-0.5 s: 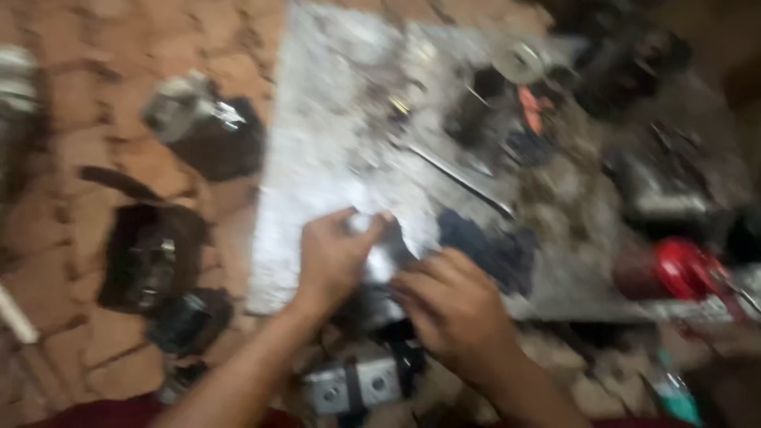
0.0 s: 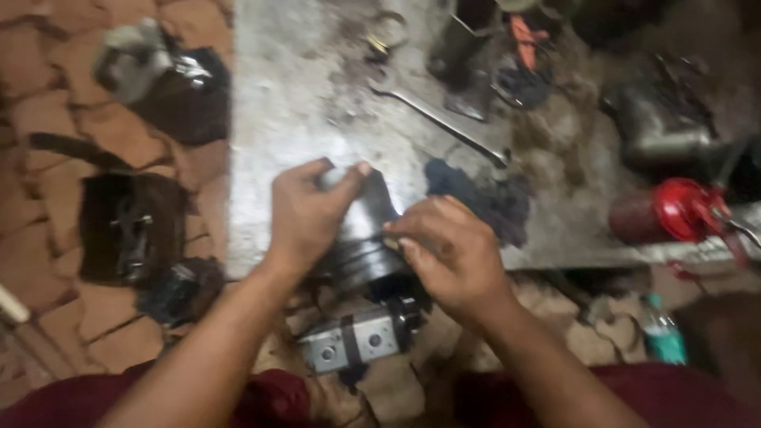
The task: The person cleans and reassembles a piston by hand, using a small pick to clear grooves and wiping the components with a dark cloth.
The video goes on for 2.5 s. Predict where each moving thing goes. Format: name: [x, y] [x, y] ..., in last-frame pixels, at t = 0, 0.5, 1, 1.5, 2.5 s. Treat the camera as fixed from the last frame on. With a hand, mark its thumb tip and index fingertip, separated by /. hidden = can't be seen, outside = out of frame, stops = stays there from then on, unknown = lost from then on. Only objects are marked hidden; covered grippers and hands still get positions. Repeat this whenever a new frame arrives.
grooved metal piston: [360, 234] [358, 229] [364, 217] [363, 218] [351, 214]
small metal pick: [390, 243] [376, 241] [362, 239] [398, 225] [370, 217]
left hand: [366, 170]/[346, 189] [370, 167]/[353, 195] [368, 166]/[353, 194] [350, 158]/[343, 171] [363, 155]/[346, 181]
right hand: [406, 242]/[394, 230] [387, 245]/[376, 235] [386, 249]/[376, 237] [417, 230]/[403, 213] [395, 235]/[373, 216]

